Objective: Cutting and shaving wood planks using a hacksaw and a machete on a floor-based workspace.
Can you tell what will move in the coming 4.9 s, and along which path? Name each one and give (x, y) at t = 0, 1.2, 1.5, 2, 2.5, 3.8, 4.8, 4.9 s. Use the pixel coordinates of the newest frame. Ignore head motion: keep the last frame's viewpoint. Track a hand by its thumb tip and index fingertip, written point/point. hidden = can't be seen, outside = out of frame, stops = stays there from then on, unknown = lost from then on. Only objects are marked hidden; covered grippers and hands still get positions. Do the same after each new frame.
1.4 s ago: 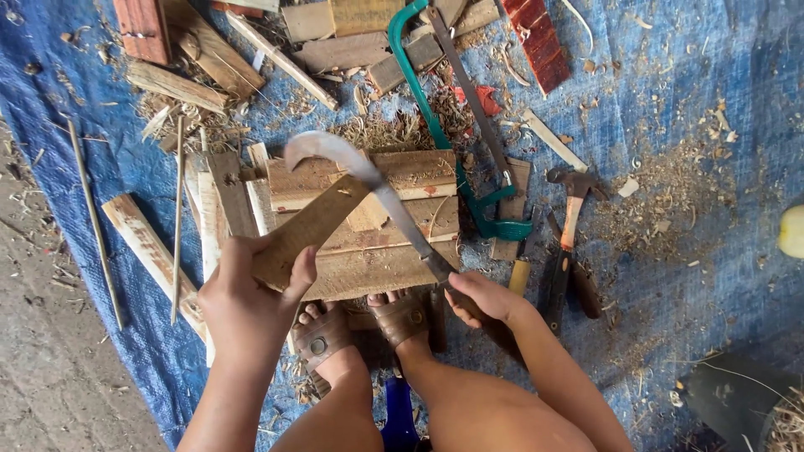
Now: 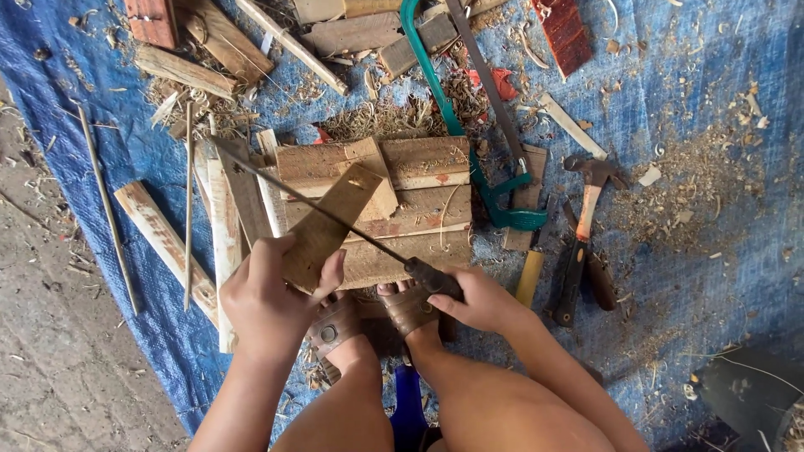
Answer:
long-handled machete with hooked blade: (383, 249) (387, 250) (394, 236) (385, 248) (388, 250) (386, 248) (395, 223) (404, 209)
tapered thin wooden plank with a hole: (329, 223) (340, 214) (341, 215) (351, 212) (354, 218) stops
left hand: (345, 251)/(290, 244) (329, 263)/(318, 259) (326, 265)/(319, 263) (329, 261)/(319, 256) (342, 266)/(331, 261) stops
right hand: (430, 291)/(438, 293) (440, 290)/(451, 291) (442, 278)/(454, 283) (437, 289)/(444, 288) (440, 291)/(453, 293) (439, 297)/(460, 298) (443, 273)/(456, 273) (446, 261)/(456, 261)

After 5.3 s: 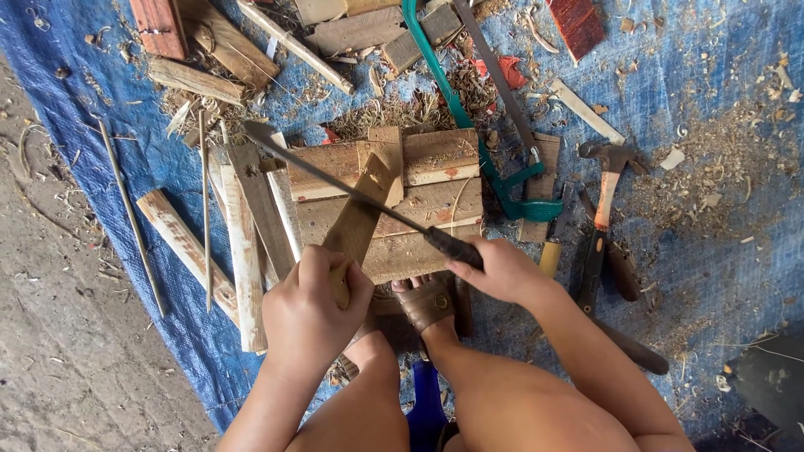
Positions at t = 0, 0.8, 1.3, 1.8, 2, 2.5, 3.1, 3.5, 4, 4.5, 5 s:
long-handled machete with hooked blade: (402, 220) (409, 204) (411, 199) (410, 198) (410, 198) (395, 243) (394, 241) (389, 258) (386, 259) (398, 254) (400, 252)
tapered thin wooden plank with a hole: (356, 222) (354, 222) (355, 223) (356, 223) (356, 222) (359, 223) (336, 227) (343, 227) (355, 234) stops
left hand: (346, 267)/(330, 264) (343, 269)/(329, 268) (347, 269)/(333, 271) (345, 269)/(330, 266) (345, 270)/(331, 269) (348, 274)/(341, 275) (307, 265)/(281, 234) (301, 284)/(297, 272) (372, 284)/(323, 261) (355, 271)/(303, 259) (348, 268)/(305, 261)
right hand: (451, 267)/(461, 264) (457, 256)/(470, 250) (458, 251)/(470, 247) (455, 246)/(470, 246) (454, 247)/(468, 247) (453, 293)/(452, 272) (452, 295)/(460, 286) (450, 308)/(461, 296) (447, 311)/(458, 298) (458, 304)/(466, 299) (461, 303)/(469, 301)

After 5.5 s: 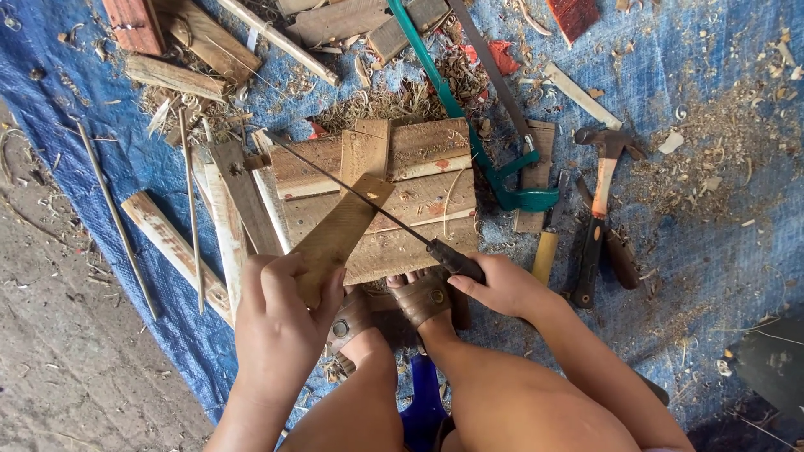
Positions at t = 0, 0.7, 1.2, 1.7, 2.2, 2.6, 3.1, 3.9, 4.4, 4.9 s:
long-handled machete with hooked blade: (407, 229) (402, 226) (390, 267) (403, 237) (408, 233) (400, 255) (394, 254) (414, 218) (423, 213) (427, 206)
left hand: (336, 272)/(292, 262) (337, 275)/(291, 263) (327, 271)/(281, 268) (321, 269)/(278, 272) (327, 270)/(286, 273) (320, 268)/(280, 273) (323, 266)/(282, 277) (314, 263)/(278, 278) (303, 262)/(279, 275) (293, 252)/(263, 267)
right hand: (458, 283)/(465, 277) (452, 278)/(455, 271) (449, 314)/(459, 306) (458, 289)/(461, 279) (463, 281)/(468, 277) (458, 298)/(471, 289) (454, 300)/(460, 288) (463, 271)/(478, 272) (469, 267)/(479, 266) (468, 260)/(477, 261)

